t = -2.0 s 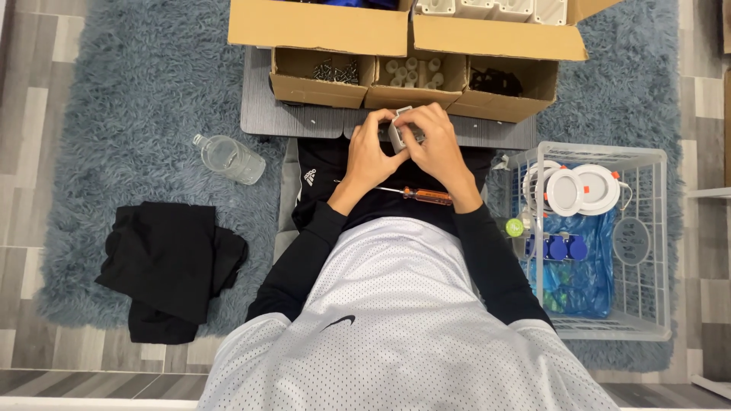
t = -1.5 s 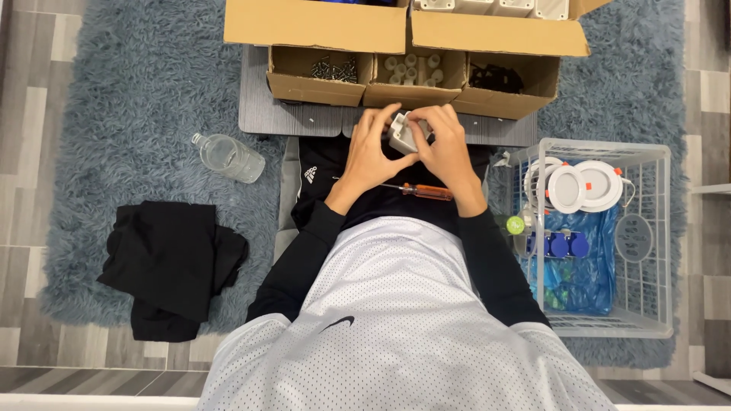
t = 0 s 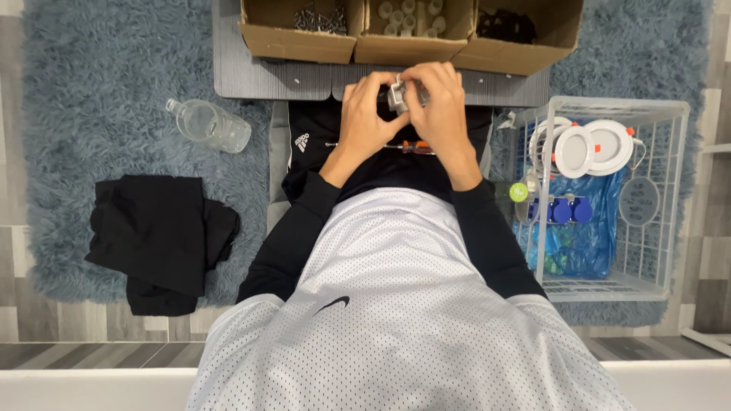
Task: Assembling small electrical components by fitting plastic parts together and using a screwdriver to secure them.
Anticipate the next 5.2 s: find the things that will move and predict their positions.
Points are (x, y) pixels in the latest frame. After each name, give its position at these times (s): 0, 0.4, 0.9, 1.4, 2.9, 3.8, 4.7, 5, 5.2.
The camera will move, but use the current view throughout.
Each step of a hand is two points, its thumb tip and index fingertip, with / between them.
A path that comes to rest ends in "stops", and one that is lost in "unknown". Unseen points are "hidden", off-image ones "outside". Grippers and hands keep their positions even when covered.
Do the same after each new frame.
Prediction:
left hand: (409, 111)/(398, 79) (415, 111)/(396, 86) (417, 114)/(397, 89) (417, 116)/(398, 91) (401, 129)/(405, 84) (409, 127)/(406, 80) stops
right hand: (408, 84)/(403, 78) (406, 85)/(399, 84) (407, 87)/(401, 86) (409, 90)/(403, 89) (445, 92)/(442, 84) (412, 92)/(403, 90) (408, 90)/(401, 88) stops

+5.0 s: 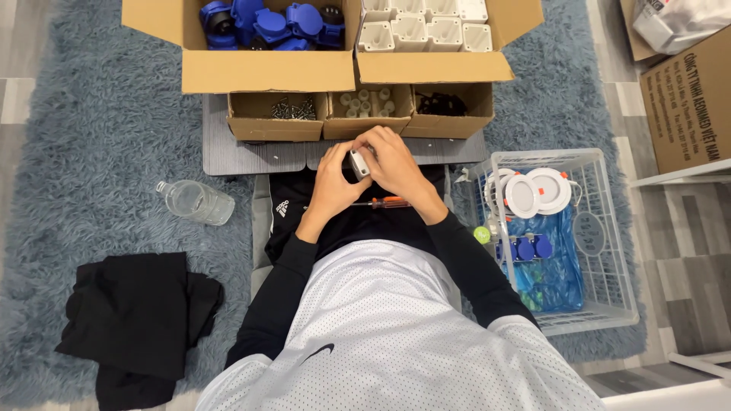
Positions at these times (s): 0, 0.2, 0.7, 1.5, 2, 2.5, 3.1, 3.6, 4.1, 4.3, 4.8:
white plastic socket housing: (359, 164) (360, 165) (359, 163) (349, 163) (354, 161) (360, 173) (377, 140) hidden hidden hidden hidden
left hand: (372, 179)/(361, 146) (372, 180)/(362, 146) (373, 179)/(362, 144) (356, 177)/(338, 138) (358, 175)/(350, 144) (350, 175)/(352, 143) (357, 179)/(357, 171) (375, 197)/(373, 193) (378, 209)/(378, 202) (379, 210)/(380, 200) (385, 216)/(387, 202)
right hand: (361, 151)/(357, 150) (362, 150)/(358, 149) (362, 150)/(358, 149) (384, 139)/(377, 137) (384, 152)/(374, 144) (364, 196)/(362, 148) (384, 162)/(380, 145) outside (507, 28)/outside (570, 131)/(605, 117) (569, 227)/(574, 222)

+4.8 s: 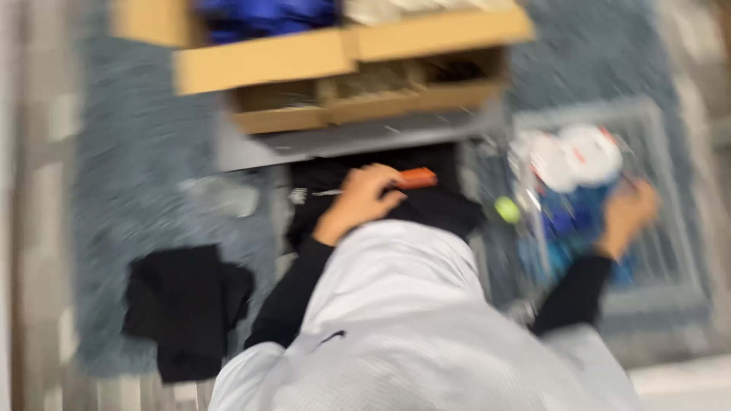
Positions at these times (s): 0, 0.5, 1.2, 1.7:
white socket with blue cap: (587, 217) (609, 190) (607, 155) (348, 148)
left hand: (399, 198)/(400, 183) (407, 187)/(407, 172) (387, 188)/(387, 174) (344, 150)/(344, 121)
right hand: (627, 185)/(633, 179) (591, 187)/(600, 183) (593, 169)/(622, 133) (353, 164)/(354, 124)

